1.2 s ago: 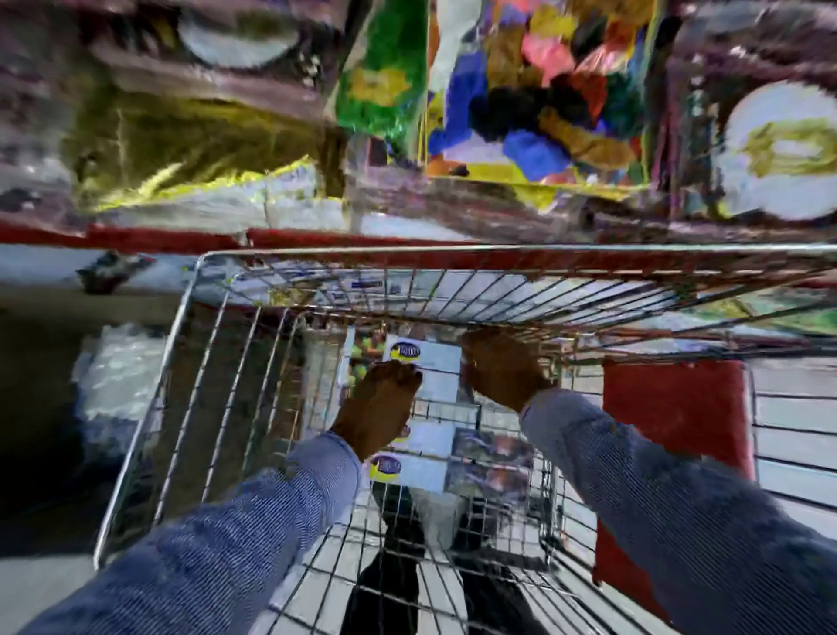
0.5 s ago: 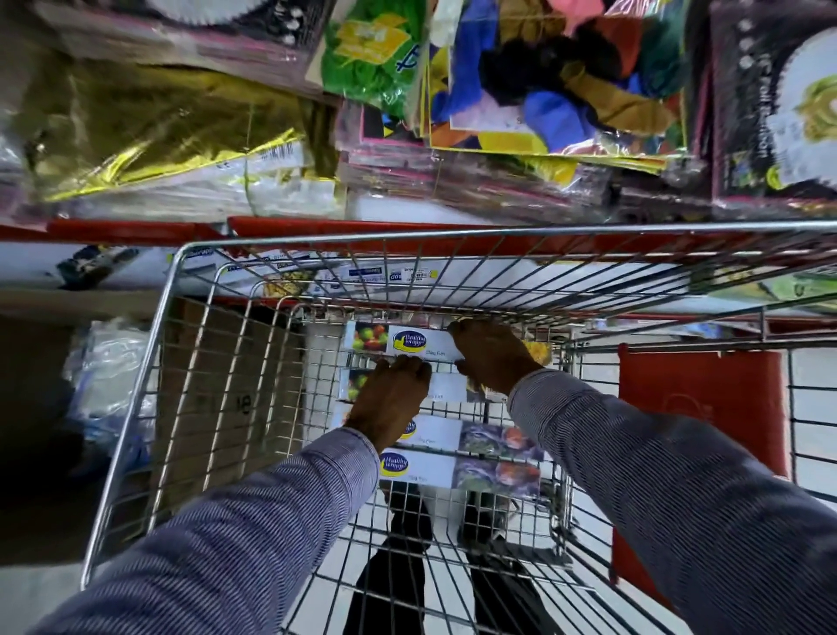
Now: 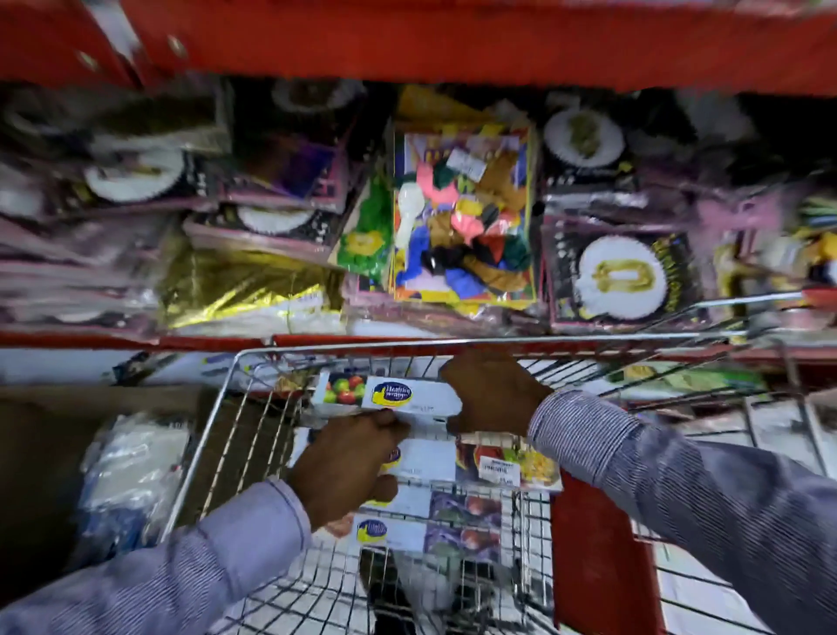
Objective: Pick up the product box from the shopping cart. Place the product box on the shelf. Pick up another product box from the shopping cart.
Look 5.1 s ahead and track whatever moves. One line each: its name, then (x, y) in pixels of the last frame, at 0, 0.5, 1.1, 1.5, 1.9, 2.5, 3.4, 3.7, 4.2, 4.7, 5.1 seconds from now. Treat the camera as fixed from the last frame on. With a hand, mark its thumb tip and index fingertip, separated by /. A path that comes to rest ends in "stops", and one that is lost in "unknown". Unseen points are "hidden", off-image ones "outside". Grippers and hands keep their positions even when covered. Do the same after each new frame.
light blue cling film box with fruit picture: (416, 398) (511, 4) outside outside outside outside stops
light blue cling film box with price sticker: (429, 461) (594, 267) outside outside outside outside outside stops
light blue wrap box with pastry picture: (418, 503) (418, 503) (418, 503) (418, 503) (418, 503) (418, 503) (418, 503) (418, 503) (418, 503) (404, 500) (414, 470)
left hand: (388, 486)/(408, 432) (532, 343)/(532, 188) outside outside outside outside (579, 124)/(583, 61) (436, 424)/(437, 418) (377, 531)/(378, 525) (374, 535)/(379, 518) (374, 532)/(382, 518)
right hand: (447, 423)/(445, 380) (630, 62)/outside outside outside outside outside outside (562, 323)/(535, 307) (454, 486)/(444, 468) (435, 515)/(429, 485) (440, 499)/(441, 469)

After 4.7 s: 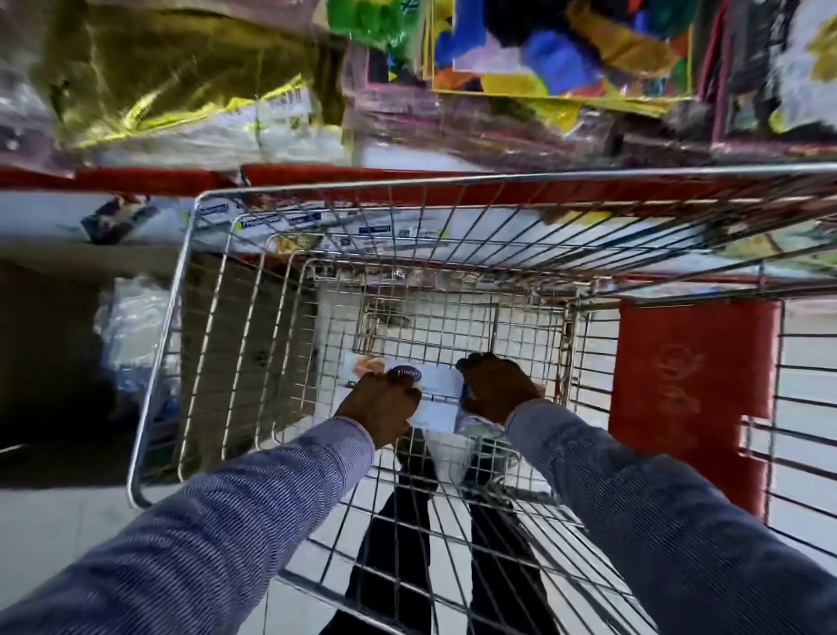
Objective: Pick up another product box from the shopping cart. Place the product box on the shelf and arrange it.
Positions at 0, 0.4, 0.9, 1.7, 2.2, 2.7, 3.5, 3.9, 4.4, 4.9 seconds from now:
light blue wrap box with pastry picture: (434, 381) (449, 352) (520, 194) hidden hidden hidden hidden hidden hidden hidden
light blue wrap box with pastry picture: (426, 414) (441, 413) (501, 368) hidden hidden hidden hidden hidden hidden hidden
left hand: (401, 415)/(406, 398) (401, 413)/(409, 398) (422, 421)/(419, 364) unknown
right hand: (470, 398)/(463, 365) (479, 385)/(481, 351) (600, 264)/(602, 176) unknown

